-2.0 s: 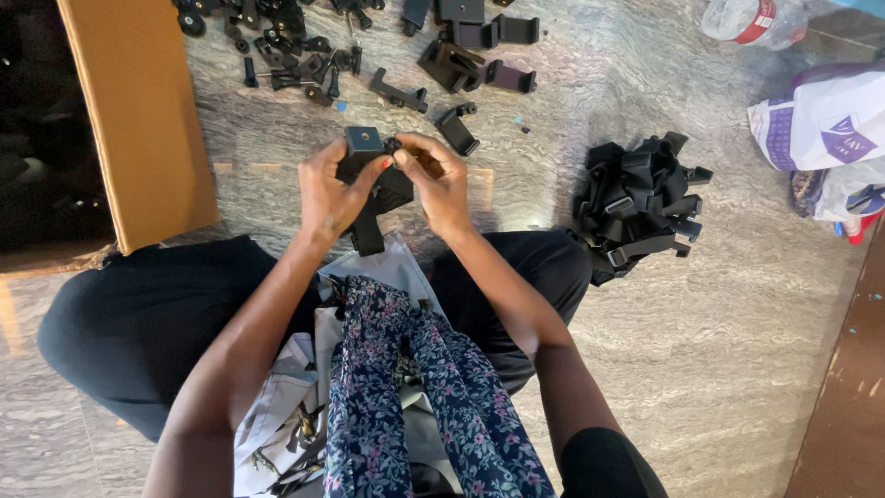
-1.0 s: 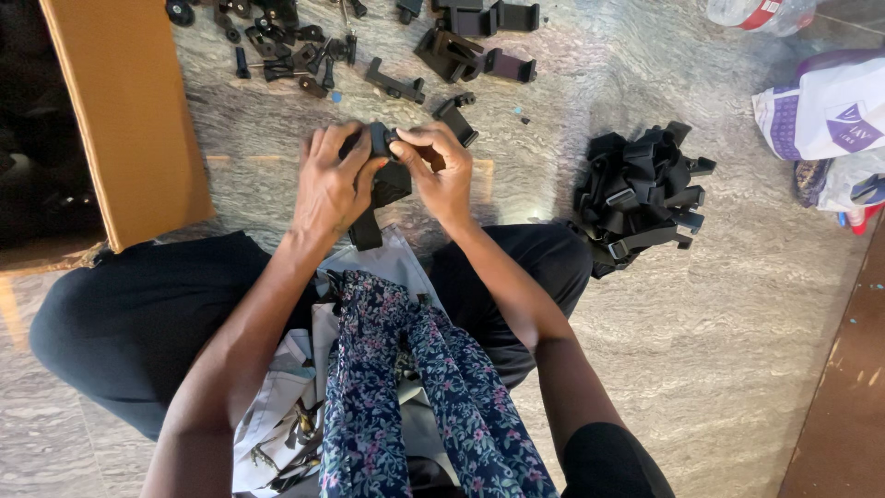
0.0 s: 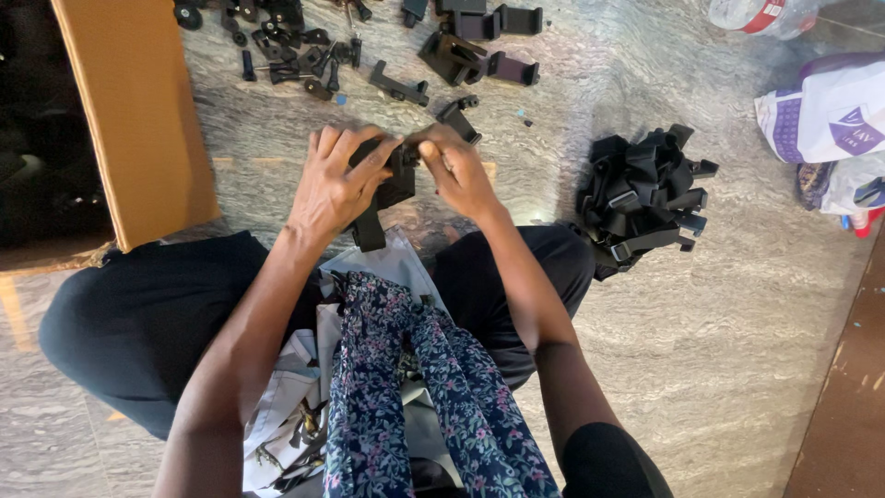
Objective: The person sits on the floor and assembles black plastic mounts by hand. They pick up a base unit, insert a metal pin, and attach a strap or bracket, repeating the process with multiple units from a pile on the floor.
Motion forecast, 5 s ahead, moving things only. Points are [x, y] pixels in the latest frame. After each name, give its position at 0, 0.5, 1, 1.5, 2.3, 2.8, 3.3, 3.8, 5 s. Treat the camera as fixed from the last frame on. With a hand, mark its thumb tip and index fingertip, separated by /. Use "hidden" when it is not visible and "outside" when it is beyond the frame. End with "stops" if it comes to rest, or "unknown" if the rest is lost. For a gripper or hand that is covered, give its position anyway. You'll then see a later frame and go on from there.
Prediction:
black phone clamp: [371, 152] [372, 146] [372, 149] [374, 147] [369, 143] [367, 156] [369, 144] [378, 173] [377, 155]
small black mount adapter: [408, 154] [409, 147] [404, 152] [401, 149] [396, 138] [396, 158] [383, 141] [384, 163] [404, 135]
left hand: [386, 175]/[395, 140] [390, 169]/[398, 130] [386, 172]/[396, 138] [386, 168]/[395, 136] [377, 157]/[375, 119] [367, 158]/[370, 136] [385, 155]/[371, 120] [397, 188]/[375, 136] [395, 171]/[386, 135]
right hand: [415, 148]/[414, 144] [425, 149]/[428, 142] [409, 161]/[417, 145] [407, 147]/[409, 130] [414, 144]/[405, 134] [371, 177]/[406, 145] [390, 157]/[394, 136] [397, 162]/[389, 150] [417, 153]/[416, 129]

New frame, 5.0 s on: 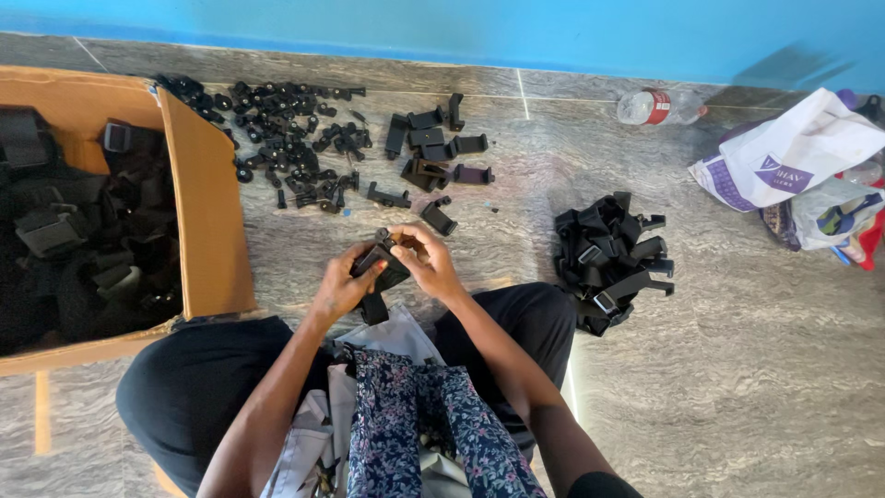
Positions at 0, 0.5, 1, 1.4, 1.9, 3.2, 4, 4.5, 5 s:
black phone clamp: [369, 259] [371, 263] [371, 266] [376, 275] [372, 260] [374, 260] [381, 226] stops
small black mount adapter: [384, 239] [393, 249] [396, 251] [395, 266] [388, 254] [377, 245] hidden hidden [379, 248]
left hand: [384, 267]/[378, 246] [392, 270]/[375, 246] [387, 273]/[377, 244] [395, 292]/[380, 273] [374, 267]/[370, 261] [369, 264]/[367, 254] [372, 228]/[369, 232] [351, 241]/[360, 241] [377, 260]/[369, 249]
right hand: [396, 250]/[393, 235] [394, 255]/[401, 246] [398, 259]/[398, 242] [390, 273]/[398, 257] [388, 264]/[400, 250] [386, 253]/[392, 253] [393, 238]/[388, 222] [404, 241]/[403, 216] [399, 229]/[401, 204]

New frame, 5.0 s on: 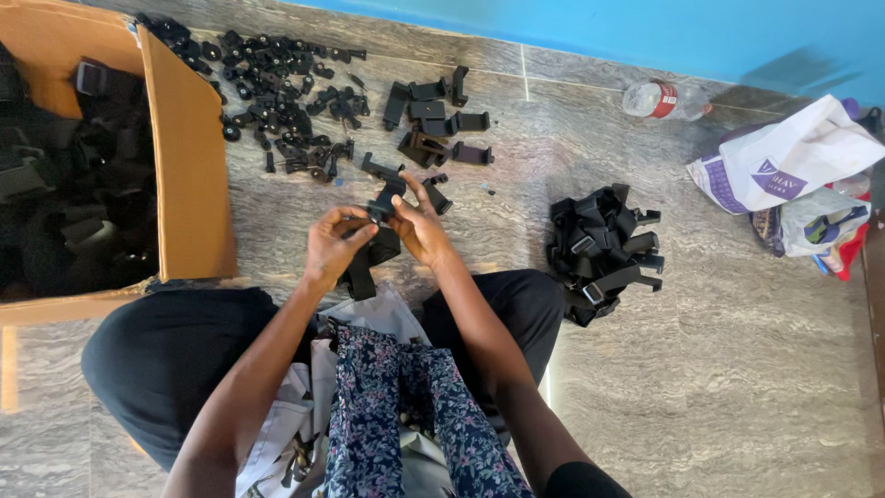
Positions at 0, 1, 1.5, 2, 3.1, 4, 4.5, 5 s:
black phone clamp: [387, 196] [401, 186] [395, 188] [386, 186] [369, 180] [384, 192] [279, 171] [239, 139]
black head strap with mount base: [365, 257] [369, 253] [381, 250] [375, 241] [363, 241] [366, 240] [310, 212] [279, 192]
small black mount adapter: [376, 219] [388, 207] [388, 214] [383, 216] [353, 217] [368, 213] [334, 194] [295, 173]
left hand: [373, 231]/[365, 218] [376, 240]/[371, 235] [384, 237]/[382, 226] [367, 203]/[390, 226] [335, 199]/[372, 232] [362, 220]/[375, 215] [289, 193]/[292, 196] [246, 164]/[257, 163]
right hand: [399, 201]/[402, 175] [402, 173]/[403, 174] [391, 177]/[393, 172] [378, 185]/[385, 176] [402, 182]/[390, 152] [397, 189]/[390, 183] [530, 170]/[533, 172] [394, 161]/[393, 156]

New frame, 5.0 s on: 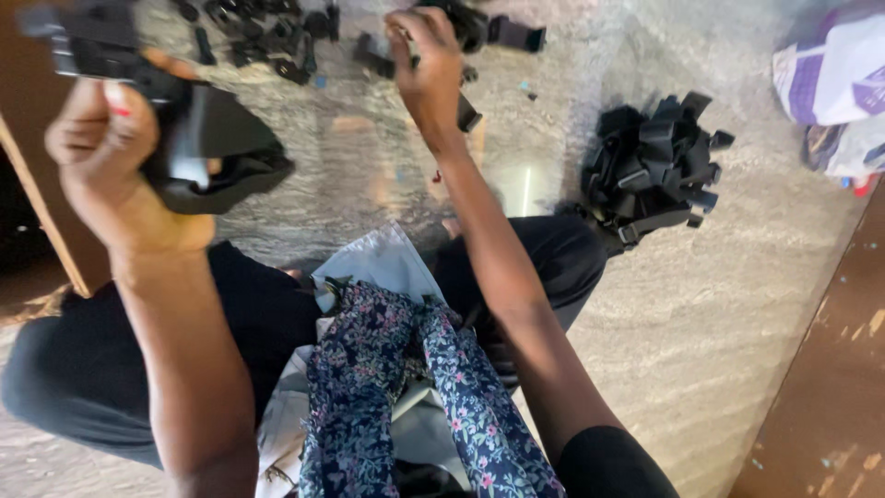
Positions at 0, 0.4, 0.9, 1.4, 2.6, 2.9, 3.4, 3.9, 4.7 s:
black phone clamp: [97, 28] outside [184, 31] [203, 39] [369, 87] [368, 87] [368, 87] [370, 84] [378, 91]
black head strap with mount base: [214, 149] [213, 150] [241, 176] [266, 179] [349, 200] [350, 194] [357, 195] stops
small black mount adapter: [238, 99] [156, 66] [177, 95] [197, 93] [343, 144] [347, 146] [354, 150] [355, 141] [365, 145]
metal thumb screw with black knob: hidden hidden [447, 175] [471, 180] [392, 171] [389, 170] [392, 170] stops
left hand: [131, 92]/[155, 81] [166, 93]/[199, 75] [182, 119]/[211, 117] [200, 118]/[231, 111] [343, 160]/[359, 154] [353, 164]/[362, 151] [361, 166]/[357, 145] stops
right hand: [396, 28]/[394, 20] outside [443, 106]/[440, 97] [464, 182]/[479, 160] [392, 181]/[406, 168] [392, 180]/[403, 169] [387, 175]/[411, 172] [405, 171]/[412, 158] [398, 169]/[408, 162]

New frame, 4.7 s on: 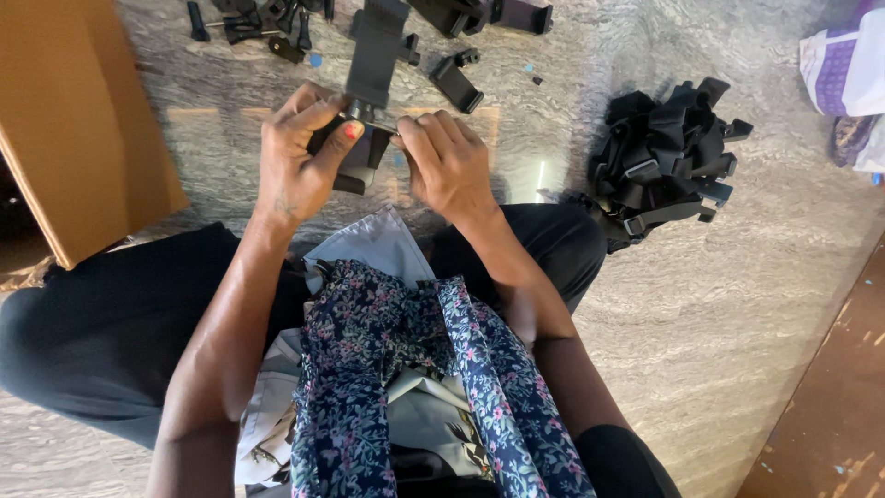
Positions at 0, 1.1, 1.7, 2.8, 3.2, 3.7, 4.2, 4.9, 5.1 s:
black phone clamp: [376, 53] [383, 50] [396, 62] [369, 44] [376, 22] [377, 7] [370, 27] [398, 39] [385, 25]
black head strap with mount base: [354, 155] [358, 151] [365, 156] [358, 149] [364, 129] [368, 132] [374, 146] [378, 151] [374, 140]
small black mount adapter: [362, 109] [369, 107] [385, 118] [360, 97] [367, 83] [372, 75] [370, 84] [392, 104] [381, 92]
metal thumb screw with black knob: [393, 130] [391, 125] [401, 134] [390, 118] [396, 106] [400, 96] [405, 109] stops
left hand: [359, 127]/[354, 102] [364, 123]/[359, 93] [370, 132]/[366, 107] [365, 116]/[357, 93] [372, 111]/[363, 86] [372, 109]/[361, 77] [371, 117]/[369, 101] [382, 123]/[379, 96] [380, 117]/[373, 91]
right hand: [396, 137]/[406, 131] [400, 134]/[409, 144] [403, 128]/[399, 155] [393, 120]/[405, 116] [395, 113]/[407, 108] [410, 85]/[416, 103] [406, 112]/[423, 106] [406, 113]/[417, 128] [410, 122]/[425, 115]

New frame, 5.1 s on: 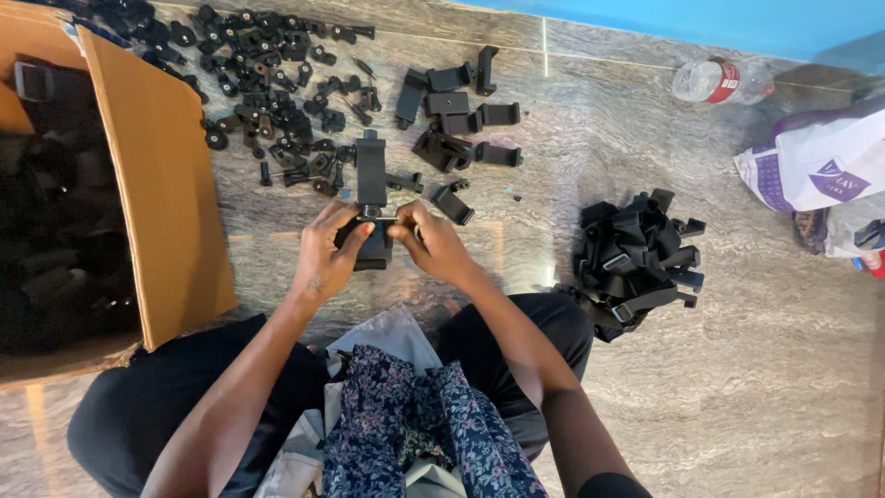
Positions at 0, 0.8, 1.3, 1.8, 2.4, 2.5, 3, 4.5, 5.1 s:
black phone clamp: [371, 170] [387, 180] [383, 169] [380, 181] [569, 208] [606, 213] [727, 230] hidden hidden
black head strap with mount base: [366, 245] [370, 255] [369, 248] [362, 247] [451, 148] [556, 146] [670, 252] hidden hidden
left hand: [370, 228]/[365, 212] [374, 236]/[375, 215] [375, 236]/[371, 208] [374, 251]/[363, 204] [411, 191]/[392, 169] [492, 166]/[483, 131] [560, 229]/[569, 203] outside [167, 222]/[51, 212]
right hand: [395, 231]/[407, 226] [395, 224]/[404, 233] [403, 213]/[402, 233] [377, 234]/[367, 192] [541, 94]/[547, 35] [684, 118]/[692, 78] [718, 244]/[708, 239] [24, 171]/[25, 154] [96, 259]/[61, 214]

